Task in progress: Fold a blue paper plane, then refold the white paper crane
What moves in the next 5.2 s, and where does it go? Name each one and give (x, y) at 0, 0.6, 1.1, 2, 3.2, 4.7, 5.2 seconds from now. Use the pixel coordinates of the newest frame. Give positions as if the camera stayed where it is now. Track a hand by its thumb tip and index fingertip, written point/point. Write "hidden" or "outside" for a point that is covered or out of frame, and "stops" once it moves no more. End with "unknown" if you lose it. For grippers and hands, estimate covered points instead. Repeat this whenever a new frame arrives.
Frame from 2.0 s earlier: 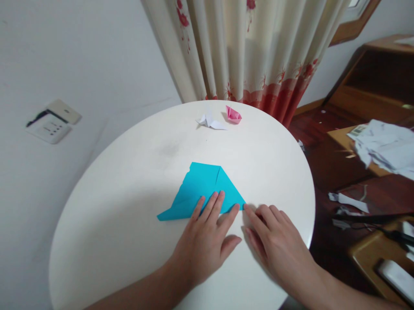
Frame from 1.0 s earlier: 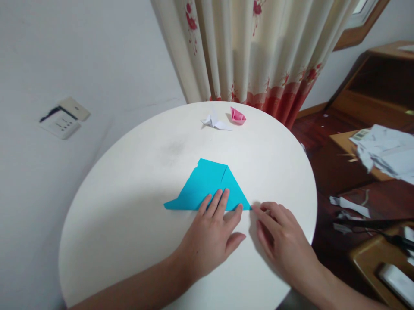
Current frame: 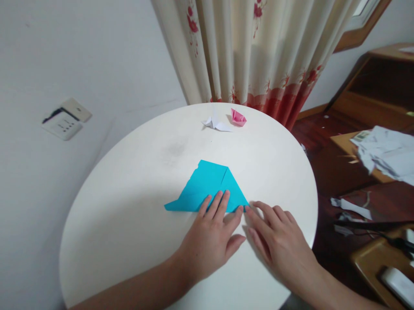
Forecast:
blue paper being folded into a plane: (211, 189) (212, 186) (210, 188) (211, 187) (210, 189) (212, 197) (210, 198)
left hand: (242, 238)/(244, 208) (225, 217)/(230, 198) (246, 245)/(245, 208) unknown
right hand: (253, 228)/(246, 208) (250, 228)/(243, 210) (253, 229)/(245, 212) (254, 229)/(244, 212) (237, 244)/(238, 211) (245, 240)/(238, 218) (246, 238)/(239, 216)

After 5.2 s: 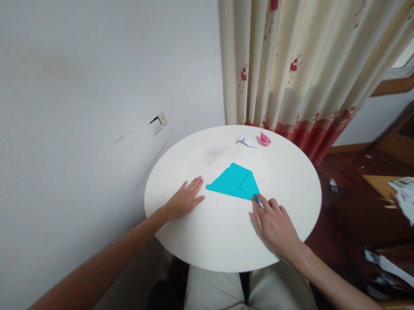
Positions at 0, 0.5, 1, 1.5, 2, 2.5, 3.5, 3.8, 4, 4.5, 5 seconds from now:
blue paper being folded into a plane: (235, 183) (234, 180) (237, 181) (237, 180) (237, 182) (240, 178) (244, 180) (245, 178) (245, 178) (240, 176) (240, 175)
left hand: (204, 195)/(205, 180) (254, 222)/(255, 196) (250, 219)/(255, 196) (254, 223)/(258, 198) (197, 195)/(201, 183) (233, 197)/(242, 195) (229, 191)/(237, 194) (230, 195)/(236, 195) (230, 197)/(236, 194) (229, 199)/(232, 197) (226, 199)/(227, 199)
right hand: (255, 213)/(252, 200) (255, 207)/(252, 198) (271, 218)/(271, 204) (256, 215)/(255, 200) (255, 214)/(254, 201) (247, 200)/(238, 196) (250, 196)/(247, 197) (252, 195)/(247, 195) (251, 195)/(245, 196) (244, 185)/(242, 188) (241, 183)/(241, 186)

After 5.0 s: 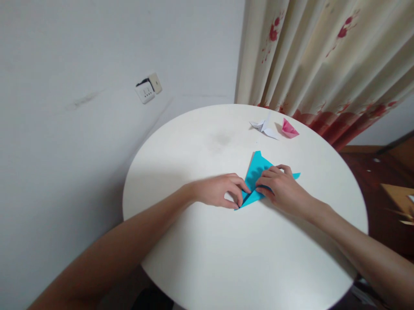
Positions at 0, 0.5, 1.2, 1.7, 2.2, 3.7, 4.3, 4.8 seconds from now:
blue paper being folded into a plane: (259, 176) (259, 175) (262, 175) (264, 176) (263, 176) (283, 172) stops
left hand: (238, 209)/(240, 210) (244, 211)/(249, 205) (241, 206)/(252, 196) (238, 203)/(256, 184) (240, 207)/(258, 180) (229, 188)/(243, 187) (230, 187)/(244, 186) (230, 190)/(245, 189)
right hand: (259, 187)/(257, 191) (259, 188)/(257, 187) (252, 210)/(241, 204) (242, 207)/(241, 209) (243, 203)/(240, 208) (246, 181)/(248, 181) stops

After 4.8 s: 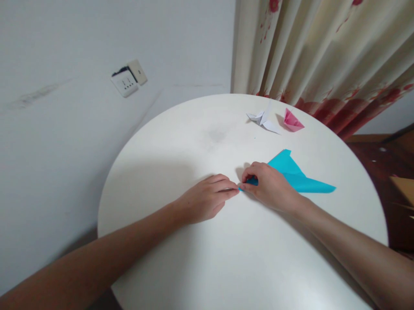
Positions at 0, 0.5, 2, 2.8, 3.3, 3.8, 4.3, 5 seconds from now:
blue paper being folded into a plane: (286, 176) (286, 172) (279, 174) (284, 175) (285, 173) (285, 174) (281, 171) (260, 174)
left hand: (224, 198)/(242, 196) (225, 198)/(240, 196) (240, 196)/(256, 191) (239, 196)/(259, 190) (239, 194)/(259, 189) (237, 193)/(258, 189) (242, 195)/(260, 193) (251, 208)/(255, 203)
right hand: (241, 184)/(245, 185) (249, 183)/(249, 183) (279, 178)/(282, 176) (261, 211)/(267, 182) (260, 213)/(268, 179) (257, 212)/(266, 180) (259, 216)/(265, 178) (268, 222)/(255, 185)

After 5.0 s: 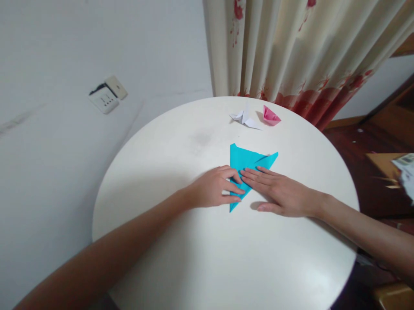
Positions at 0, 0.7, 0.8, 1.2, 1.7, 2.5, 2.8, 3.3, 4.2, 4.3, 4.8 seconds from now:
left hand: (240, 202)/(244, 197) (241, 204)/(248, 198) (240, 204)/(248, 197) (239, 204)/(247, 196) (240, 204)/(249, 190) (238, 203)/(246, 189) (238, 203)/(248, 189) (236, 194)/(249, 189) (235, 197)/(251, 195) stops
right hand: (258, 212)/(241, 181) (256, 211)/(241, 178) (256, 210)/(243, 174) (257, 194)/(249, 167) (256, 195)/(249, 168) (252, 219)/(243, 180) (277, 174)/(272, 150) (256, 195)/(253, 165) (261, 268)/(247, 216) stops

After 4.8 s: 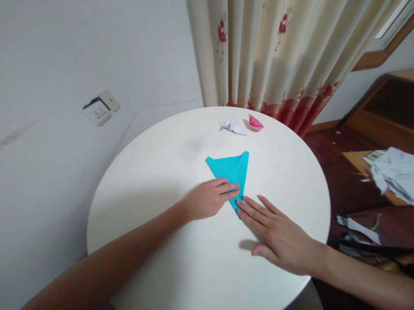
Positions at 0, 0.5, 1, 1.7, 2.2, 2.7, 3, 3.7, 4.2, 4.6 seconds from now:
left hand: (227, 198)/(242, 194) (228, 199)/(241, 194) (226, 203)/(240, 198) (225, 212)/(244, 210) (227, 215)/(242, 212) (225, 214)/(241, 212) (226, 214)/(242, 212) (224, 212)/(242, 210) (218, 208)/(239, 196) (221, 208)/(239, 194)
right hand: (251, 257)/(236, 213) (251, 259)/(236, 214) (258, 276)/(236, 221) (249, 221)/(238, 191) (252, 232)/(237, 195) (254, 180)/(243, 159) (248, 193)/(237, 163) (247, 199)/(236, 172) (246, 206)/(234, 176) (245, 218)/(235, 182)

